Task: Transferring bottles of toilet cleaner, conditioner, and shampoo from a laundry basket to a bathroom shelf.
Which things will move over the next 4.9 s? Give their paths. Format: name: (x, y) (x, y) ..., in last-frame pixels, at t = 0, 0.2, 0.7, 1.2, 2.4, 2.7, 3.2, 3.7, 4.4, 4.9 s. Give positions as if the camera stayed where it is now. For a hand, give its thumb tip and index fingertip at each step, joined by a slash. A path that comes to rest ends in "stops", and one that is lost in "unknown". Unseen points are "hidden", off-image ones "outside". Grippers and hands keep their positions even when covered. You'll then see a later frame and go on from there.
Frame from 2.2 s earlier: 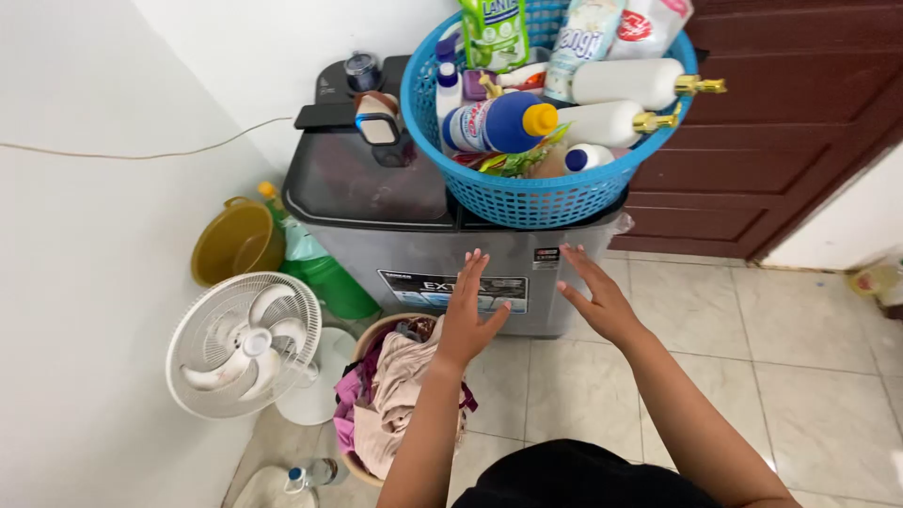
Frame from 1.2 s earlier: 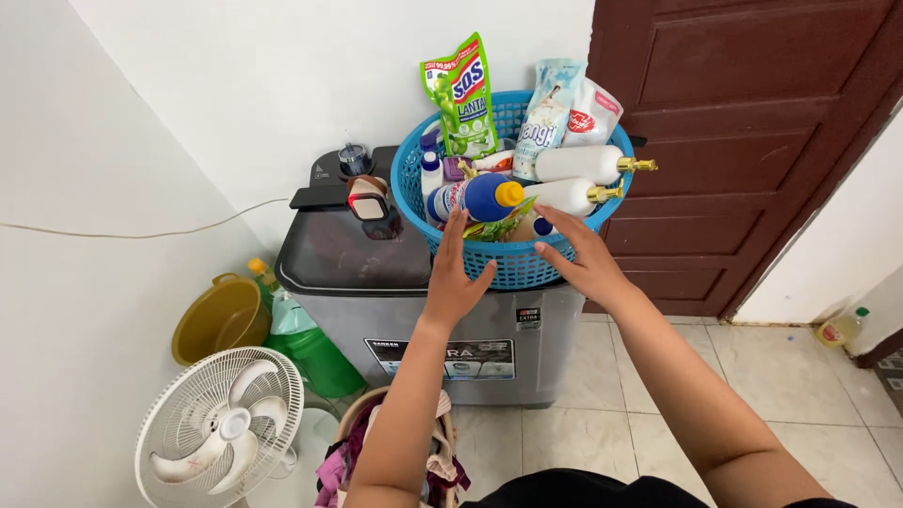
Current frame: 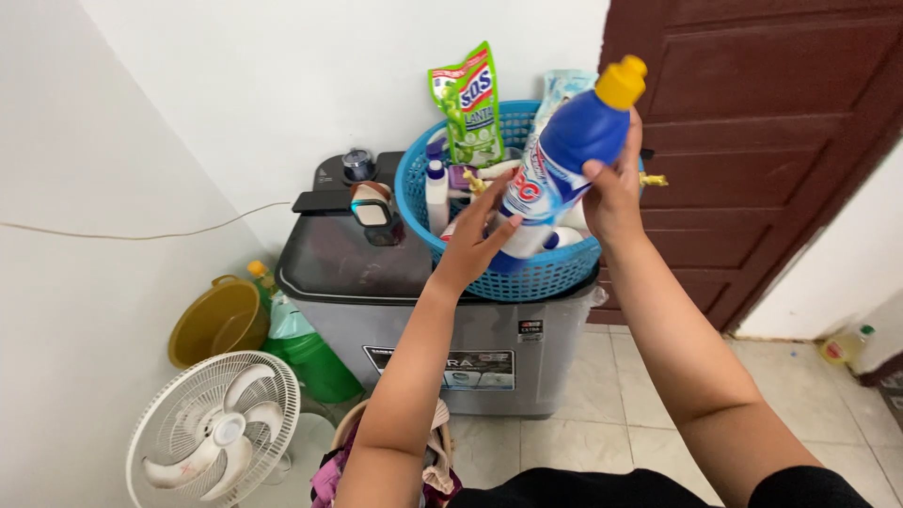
blue toilet cleaner bottle with yellow cap: (562, 162) (569, 207) (533, 265) (521, 298) (735, 303) (856, 334) outside outside outside outside
left hand: (524, 219)/(515, 171) (559, 240)/(541, 197) (519, 288)/(509, 260) (499, 315)/(497, 290) (703, 324)/(696, 290) (852, 361)/(826, 318) outside outside outside outside
right hand: (583, 163)/(623, 99) (612, 169)/(618, 128) (553, 289)/(561, 241) (545, 319)/(549, 274) (723, 326)/(777, 295) (858, 371)/outside outside outside outside outside

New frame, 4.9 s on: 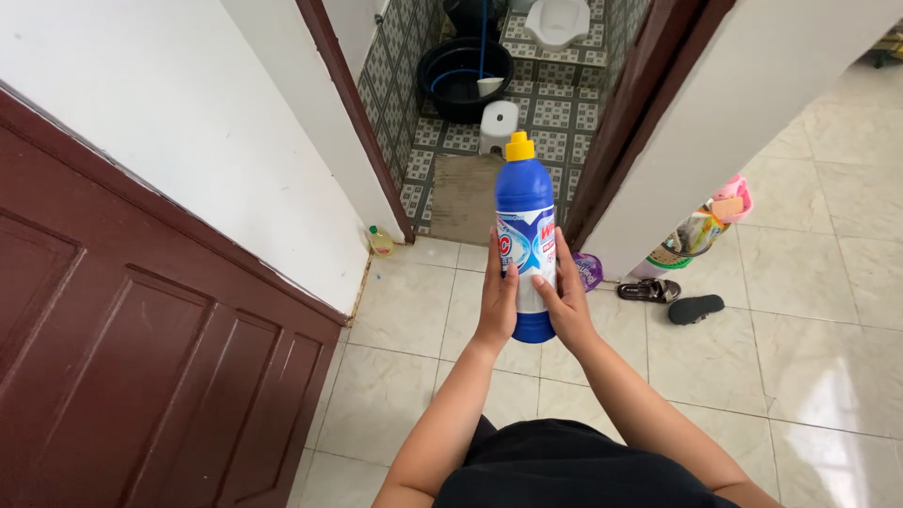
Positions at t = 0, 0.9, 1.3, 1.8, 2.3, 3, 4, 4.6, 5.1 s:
blue toilet cleaner bottle with yellow cap: (526, 241) (414, 120) (402, 106) (426, 66) outside outside outside outside outside
left hand: (515, 265)/(496, 227) (401, 136)/(393, 105) (386, 123)/(386, 96) (415, 82)/(409, 57) outside outside outside outside outside
right hand: (536, 276)/(558, 230) (417, 149)/(445, 120) (404, 132)/(431, 104) (425, 89)/(452, 65) (467, 5)/outside outside outside outside outside

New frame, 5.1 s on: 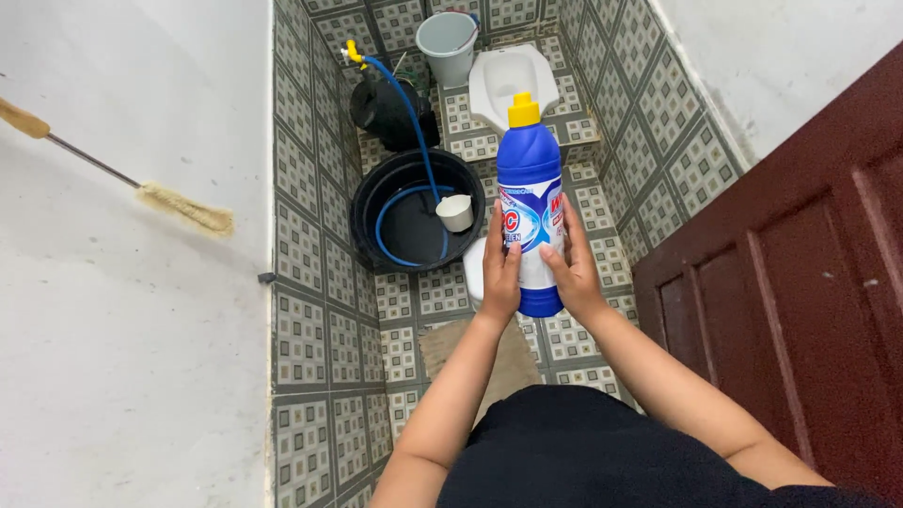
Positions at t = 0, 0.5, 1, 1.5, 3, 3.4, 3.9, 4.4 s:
blue toilet cleaner bottle with yellow cap: (532, 210) (532, 157) (538, 53) (587, 21) outside outside outside outside
left hand: (517, 245)/(499, 206) (517, 195)/(502, 162) (520, 95)/(514, 64) (564, 59)/(566, 30) outside outside outside outside
right hand: (544, 247)/(564, 197) (543, 196)/(560, 153) (543, 101)/(568, 66) (582, 71)/(616, 44) outside outside outside outside

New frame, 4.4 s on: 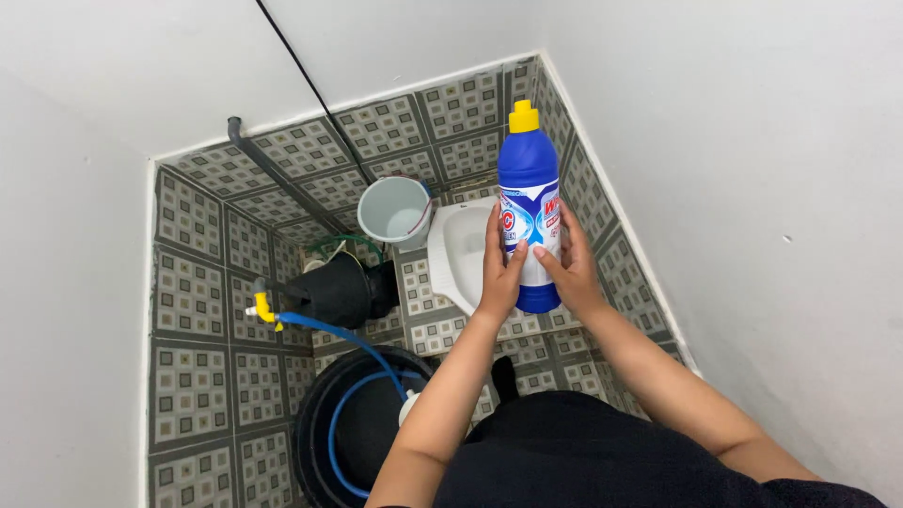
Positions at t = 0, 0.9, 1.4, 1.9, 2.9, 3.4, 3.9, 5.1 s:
blue toilet cleaner bottle with yellow cap: (531, 212) (499, 144) (504, 189) (510, 184) (522, 153) stops
left hand: (527, 242)/(498, 202) (498, 163)/(473, 133) (505, 207)/(483, 174) (496, 213)/(487, 194) (488, 250)/(484, 242) (486, 237)/(482, 225) (477, 205)/(467, 183) (664, 325)/(678, 292)
right hand: (535, 252)/(559, 204) (500, 174)/(522, 138) (496, 208)/(513, 185) (504, 193)/(523, 169) (516, 160)/(530, 147) (507, 191)/(510, 187) (515, 179)/(510, 164) (695, 344)/(714, 307)

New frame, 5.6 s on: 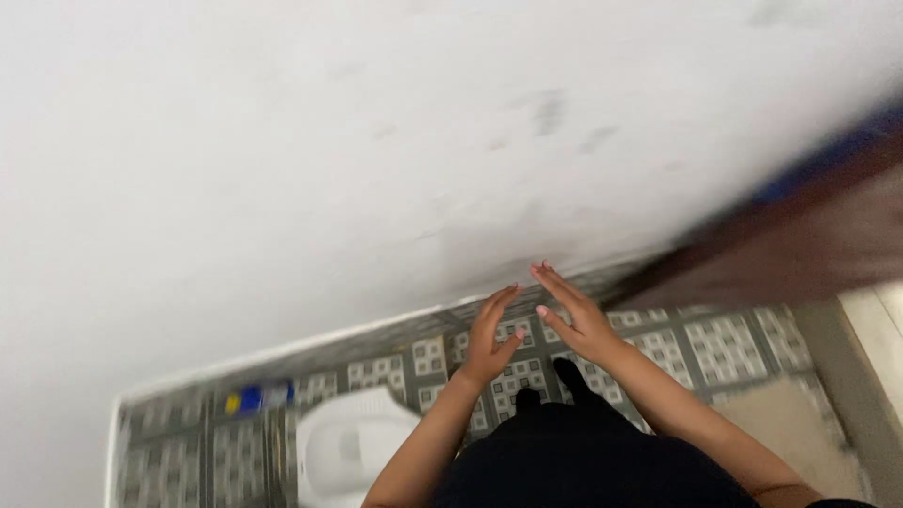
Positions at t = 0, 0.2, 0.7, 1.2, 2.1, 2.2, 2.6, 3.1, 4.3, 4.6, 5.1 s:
left hand: (527, 326)/(523, 288) (600, 333)/(612, 300) (799, 355)/(837, 331) outside outside outside outside outside outside outside unknown
right hand: (538, 307)/(529, 269) (632, 315)/(629, 284) (878, 387)/outside outside outside outside outside outside outside outside unknown

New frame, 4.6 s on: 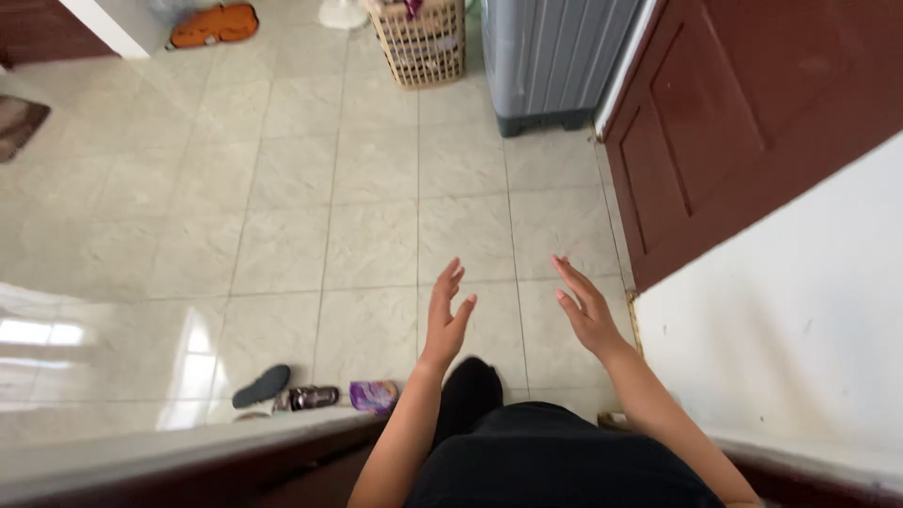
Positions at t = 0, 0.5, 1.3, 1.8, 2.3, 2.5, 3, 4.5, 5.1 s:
left hand: (476, 299)/(456, 262) (429, 199)/(455, 181) (426, 172)/(450, 157) (473, 35)/(490, 26) outside outside outside outside outside
right hand: (557, 291)/(552, 261) (548, 215)/(545, 179) (510, 178)/(510, 144) (542, 37)/(540, 8) outside outside outside outside outside

